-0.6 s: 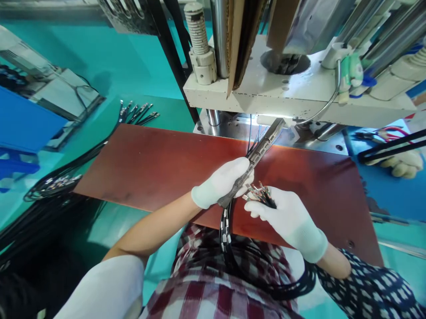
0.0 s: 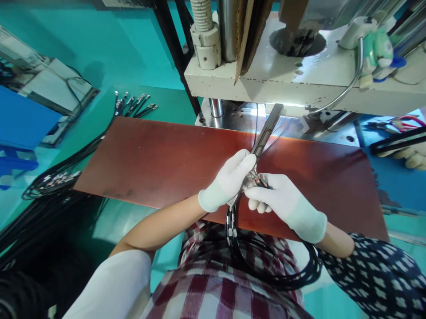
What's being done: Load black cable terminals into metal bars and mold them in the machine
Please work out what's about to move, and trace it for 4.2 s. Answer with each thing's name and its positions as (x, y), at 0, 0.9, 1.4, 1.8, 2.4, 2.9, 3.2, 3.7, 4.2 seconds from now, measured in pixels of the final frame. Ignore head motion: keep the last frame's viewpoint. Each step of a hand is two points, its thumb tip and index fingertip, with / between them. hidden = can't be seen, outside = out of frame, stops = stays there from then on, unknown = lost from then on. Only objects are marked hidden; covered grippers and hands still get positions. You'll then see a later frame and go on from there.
slotted metal bar: (258, 152) (256, 155) (258, 156) (257, 154) (257, 154) (256, 156) (262, 156) (265, 160) (264, 162)
bundle of black cables: (311, 273) (317, 267) (317, 267) (312, 263) (317, 263) (315, 261) (315, 260) (317, 259) (319, 262)
left hand: (257, 154)/(251, 172) (253, 156)/(250, 173) (256, 159)/(249, 175) (258, 158)/(243, 175) (255, 155)/(249, 173) (253, 157)/(250, 175) (258, 166)/(244, 177) (260, 167)/(250, 183) (259, 166)/(250, 182)
right hand: (245, 191)/(250, 199) (261, 186)/(255, 193) (256, 189)/(258, 203) (249, 184)/(251, 191) (266, 174)/(279, 199) (254, 179)/(257, 187) (248, 179)/(251, 186) (274, 191)/(268, 182) (258, 180)/(264, 190)

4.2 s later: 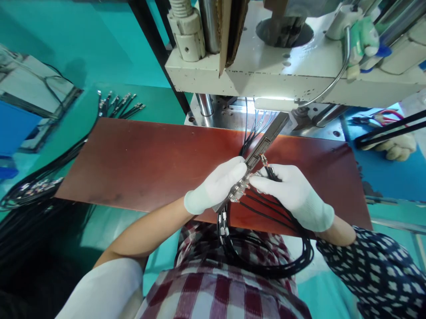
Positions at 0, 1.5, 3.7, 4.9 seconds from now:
bundle of black cables: (307, 255) (316, 262) (321, 258) (318, 255)
left hand: (247, 163)/(240, 180) (252, 169)/(244, 184) (250, 171)/(261, 147) (250, 170)/(263, 150)
right hand: (247, 178)/(255, 187) (264, 171)/(275, 188) (267, 159)/(271, 178) (310, 144)/(279, 154)

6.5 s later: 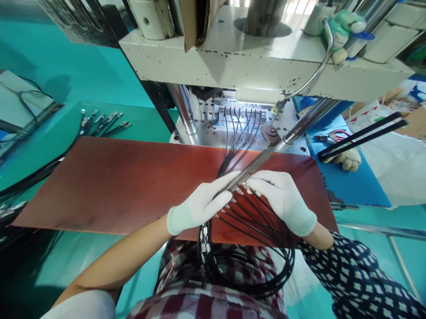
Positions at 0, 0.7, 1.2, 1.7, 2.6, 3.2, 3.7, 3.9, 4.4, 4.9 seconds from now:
left hand: (231, 195)/(241, 170) (229, 190)/(243, 173) (228, 189)/(246, 178) (231, 196)/(240, 173) stops

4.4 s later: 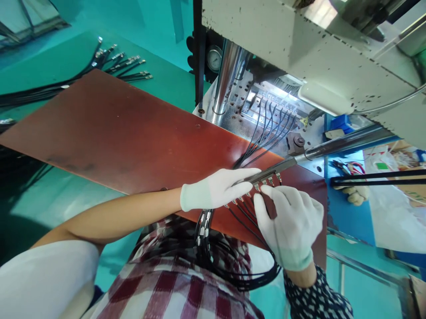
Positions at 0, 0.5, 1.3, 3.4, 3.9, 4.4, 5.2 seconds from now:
slotted metal bar: (254, 179) (254, 178) (255, 176) (257, 171) stops
bundle of black cables: (275, 266) (272, 268) (263, 273) (278, 222) stops
bundle of black cables: (204, 226) (204, 226) (204, 226) (201, 203) (190, 204) (184, 219) (166, 209)
slotted metal bar: (277, 105) (277, 105) (277, 105) hidden hidden (264, 135) (247, 141)
left hand: (251, 186)/(261, 171) (251, 184)/(260, 173) (251, 181)/(260, 173) (277, 132)/(277, 138) (283, 134)/(281, 140) (236, 193)/(239, 202) (181, 172)/(186, 185)
right hand: (260, 191)/(263, 192) (254, 191)/(256, 203) (242, 201)/(247, 204) unknown

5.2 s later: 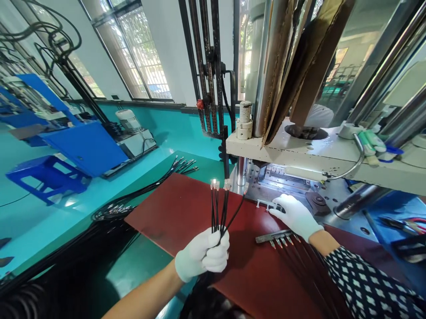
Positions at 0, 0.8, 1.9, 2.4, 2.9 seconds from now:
slotted metal bar: (278, 235) (278, 235) (278, 235) (278, 235) (290, 232)
bundle of black cables: (321, 297) (321, 297) (321, 297) (321, 297) outside
bundle of black cables: (202, 285) (189, 276) (179, 282) stops
slotted metal bar: (268, 205) (255, 200) (277, 209) (267, 208) (264, 207)
left hand: (218, 234)/(221, 246) (231, 189)/(229, 182) (254, 202)/(254, 201) (252, 205)/(251, 201) (291, 236)/(286, 234)

